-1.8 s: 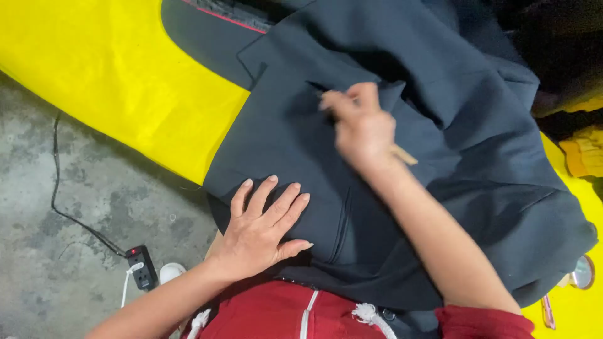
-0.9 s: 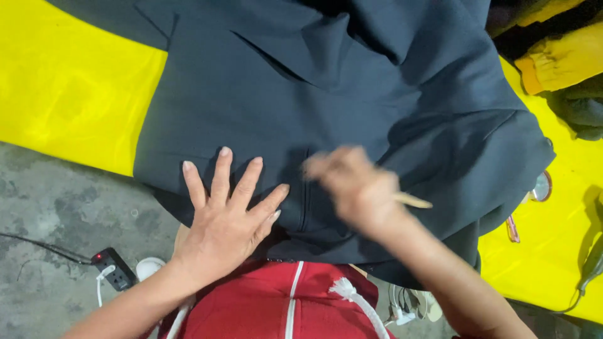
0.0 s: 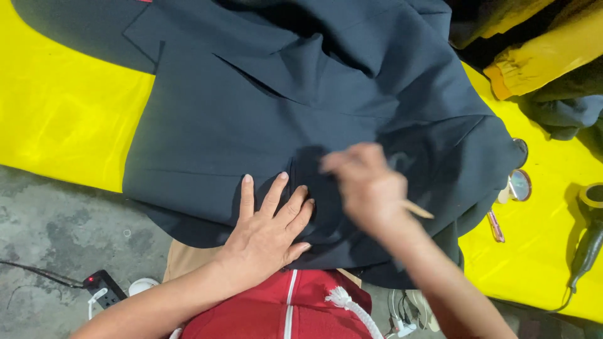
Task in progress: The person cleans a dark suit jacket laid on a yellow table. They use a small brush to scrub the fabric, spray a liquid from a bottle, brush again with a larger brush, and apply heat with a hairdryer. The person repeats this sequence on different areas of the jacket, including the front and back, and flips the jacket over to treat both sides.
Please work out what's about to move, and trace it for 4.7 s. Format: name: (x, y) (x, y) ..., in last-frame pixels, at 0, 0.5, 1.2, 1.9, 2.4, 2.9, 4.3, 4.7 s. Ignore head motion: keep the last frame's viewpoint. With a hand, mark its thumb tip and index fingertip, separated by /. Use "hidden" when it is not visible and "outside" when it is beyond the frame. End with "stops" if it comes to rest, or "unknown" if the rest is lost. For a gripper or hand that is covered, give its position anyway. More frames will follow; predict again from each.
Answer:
small thin-handled brush: (379, 191) (369, 119) (294, 133) (210, 97) (216, 165) (318, 175) (243, 109) (379, 128)
left hand: (308, 245)/(310, 201) (306, 245)/(311, 204) (306, 246)/(310, 203) (304, 246)/(305, 205) (153, 186)/(142, 177) (195, 191)/(174, 159) (144, 204)/(130, 208) (204, 184)/(180, 138)
right hand: (353, 175)/(326, 163) (348, 96)/(332, 86) (268, 125)/(241, 123) (179, 92)/(145, 83) (195, 175)/(163, 175) (294, 181)/(269, 176) (204, 116)/(168, 100) (355, 115)/(328, 95)

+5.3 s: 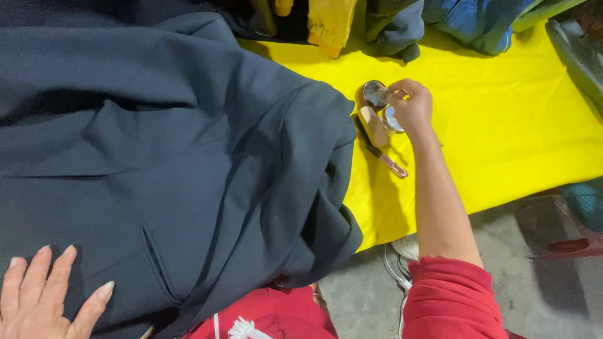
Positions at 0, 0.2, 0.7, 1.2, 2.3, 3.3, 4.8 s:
small white spray bottle: hidden hidden (387, 123) (392, 117) (85, 178) outside (223, 160)
left hand: (106, 282)/(67, 250) (103, 281)/(64, 251) (108, 281)/(68, 248) (108, 282)/(68, 250) (40, 321)/outside (40, 322)/outside (30, 268)/outside
right hand: (392, 97)/(388, 92) (384, 98)/(378, 88) (388, 131)/(383, 116) (396, 131)/(396, 119) (92, 206)/(56, 172) outside (215, 169)/(205, 146)

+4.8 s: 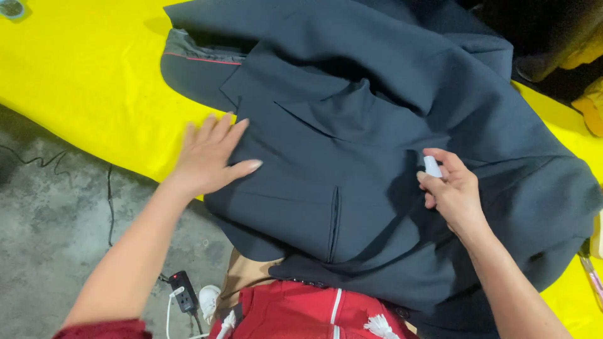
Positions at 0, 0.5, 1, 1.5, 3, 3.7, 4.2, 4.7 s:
small white spray bottle: (433, 170) (301, 85) (371, 143) (460, 161) outside hidden hidden hidden
wooden block brush with black bristles: (598, 235) (598, 235) (598, 235) (598, 235) (598, 235) (453, 208) (324, 183) (230, 191)
left hand: (262, 166)/(249, 125) (240, 167)/(223, 131) (295, 209)/(295, 157) (273, 161)/(265, 118) (222, 175)/(212, 167) (210, 183)/(196, 163) (216, 197)/(207, 171) (219, 206)/(197, 167)
right hand: (420, 173)/(423, 149) (288, 97)/(282, 60) (359, 152)/(363, 118) (445, 165)/(450, 154) outside unknown

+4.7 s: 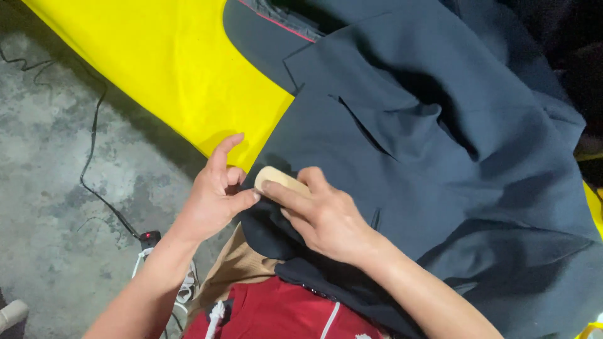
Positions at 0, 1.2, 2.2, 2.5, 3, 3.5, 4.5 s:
wooden block brush with black bristles: (285, 190) (348, 102) (430, 229) (436, 232) (434, 238) stops
left hand: (256, 196)/(243, 147) (263, 191)/(250, 162) (298, 202)/(308, 187) (303, 186)/(305, 156) (281, 178)/(281, 109) (296, 232)/(301, 200) (273, 240)/(290, 203)
right hand: (295, 201)/(275, 176) (341, 122)/(353, 83) (422, 245)/(414, 214) (427, 248)/(419, 216) (423, 237)/(416, 221) (422, 241)/(418, 223) (421, 244)/(414, 218)

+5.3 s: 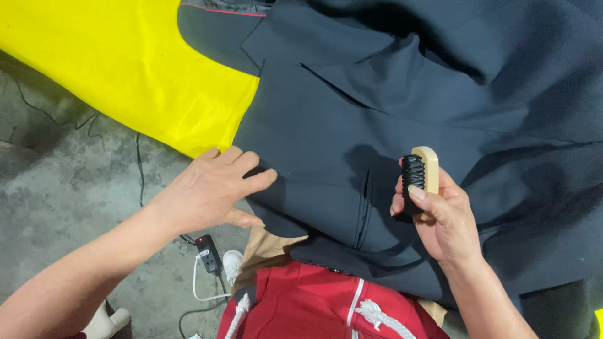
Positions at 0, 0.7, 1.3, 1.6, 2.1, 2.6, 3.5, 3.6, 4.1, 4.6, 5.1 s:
wooden block brush with black bristles: (420, 184) (320, 166) (367, 124) (464, 186) (460, 190) (459, 192) (456, 194) (456, 194) (461, 193) (462, 187) (496, 187)
left hand: (260, 223)/(275, 179) (268, 194)/(240, 143) (268, 200)/(247, 147) (293, 219)/(277, 180) (280, 178)/(247, 173) (273, 169)/(248, 167) (276, 170)/(246, 168) (267, 168)/(246, 166) (347, 256)/(337, 194) (305, 217)/(271, 158) (393, 194)/(388, 141)
right hand: (410, 189)/(404, 162) (316, 181)/(313, 139) (356, 135)/(361, 97) (467, 176)/(465, 155) (467, 183)/(465, 158) (467, 186)/(465, 159) (463, 188)/(462, 159) (462, 190)/(461, 160) (463, 189)/(464, 160) (471, 186)/(474, 158) (521, 181)/(495, 168)

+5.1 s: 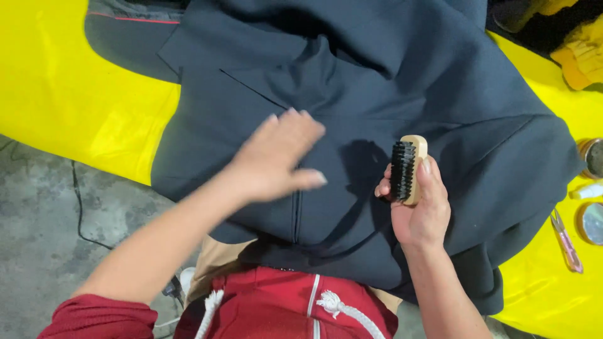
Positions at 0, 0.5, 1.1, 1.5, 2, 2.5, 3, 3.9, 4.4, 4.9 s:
wooden block brush with black bristles: (408, 169) (403, 173) (397, 176) (397, 176) (397, 177) (396, 177) (237, 147) outside outside outside
left hand: (323, 187)/(315, 138) (302, 180)/(304, 134) (303, 248)/(300, 190) (267, 252)/(233, 186) (342, 222)/(335, 155) (263, 175)/(253, 124) (179, 158)/(151, 122) unknown
right hand: (424, 162)/(406, 154) (418, 165)/(405, 153) (407, 170)/(394, 156) (407, 172)/(396, 156) (410, 170)/(397, 154) (403, 170)/(394, 152) (243, 152)/(232, 121) (585, 175)/outside (551, 184)/(598, 163) (227, 185)/(222, 145)

